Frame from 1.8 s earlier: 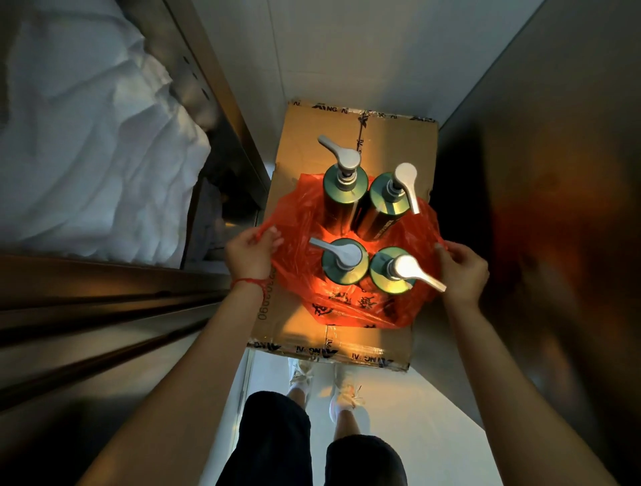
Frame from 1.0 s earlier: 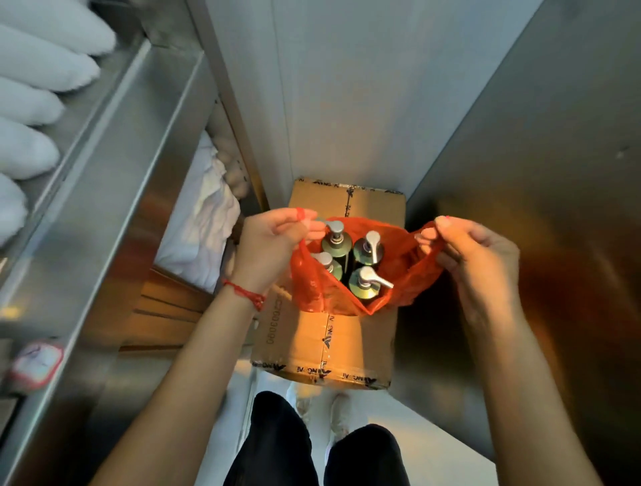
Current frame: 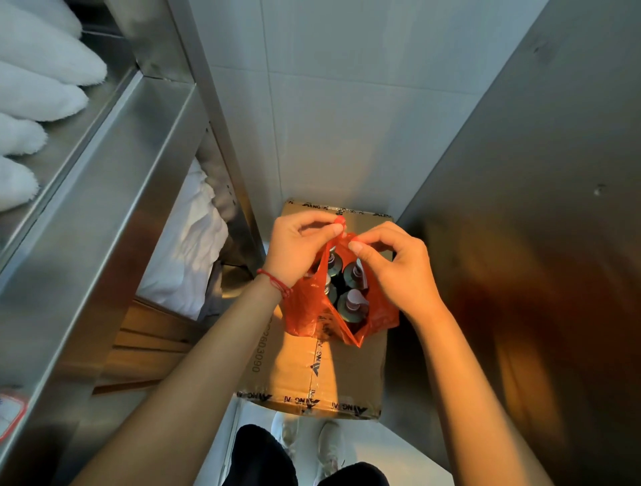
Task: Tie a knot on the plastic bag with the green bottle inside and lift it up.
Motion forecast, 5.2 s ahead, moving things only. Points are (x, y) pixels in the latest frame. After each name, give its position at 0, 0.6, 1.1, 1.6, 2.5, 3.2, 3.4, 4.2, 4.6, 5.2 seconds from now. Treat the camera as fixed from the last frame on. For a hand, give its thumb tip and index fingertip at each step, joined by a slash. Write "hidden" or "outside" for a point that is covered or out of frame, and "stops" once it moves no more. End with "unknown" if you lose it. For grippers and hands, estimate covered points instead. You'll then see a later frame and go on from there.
left hand: (338, 227)/(342, 213) (358, 247)/(365, 232) (358, 231)/(361, 241) (342, 231)/(349, 234) (351, 245)/(354, 238) (346, 244)/(349, 242) (344, 243)/(345, 243) (341, 243)/(344, 242) (288, 260)/(285, 260) (363, 246)/(364, 229)
right hand: (350, 242)/(348, 241) (347, 225)/(346, 223) (359, 237)/(362, 231) (340, 254)/(346, 252) (358, 257)/(353, 264) (363, 259)/(363, 266) (357, 259)/(359, 265) (363, 244)/(357, 248) (401, 265)/(393, 267) (367, 238)/(368, 240)

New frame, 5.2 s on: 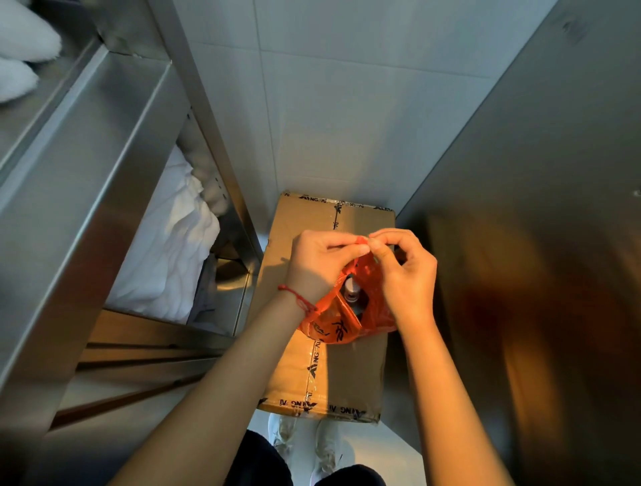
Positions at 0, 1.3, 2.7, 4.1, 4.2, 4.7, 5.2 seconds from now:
red plastic bag with green pump bottles: (350, 297) (365, 400) outside hidden hidden hidden hidden
left hand: (365, 248)/(366, 230) (371, 294)/(378, 283) outside unknown
right hand: (370, 240)/(370, 243) (356, 327)/(351, 350) unknown

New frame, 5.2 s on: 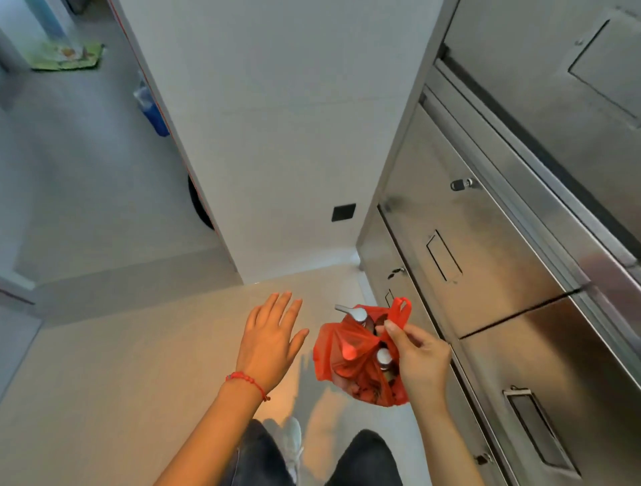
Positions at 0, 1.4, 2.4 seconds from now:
red plastic bag with green pump bottles: (363, 356) (319, 266) (321, 273)
left hand: (305, 333)/(293, 309) (294, 270)/(290, 261) (300, 271)/(295, 275)
right hand: (385, 323)/(380, 327) (327, 262)/(326, 263) (332, 272)/(334, 270)

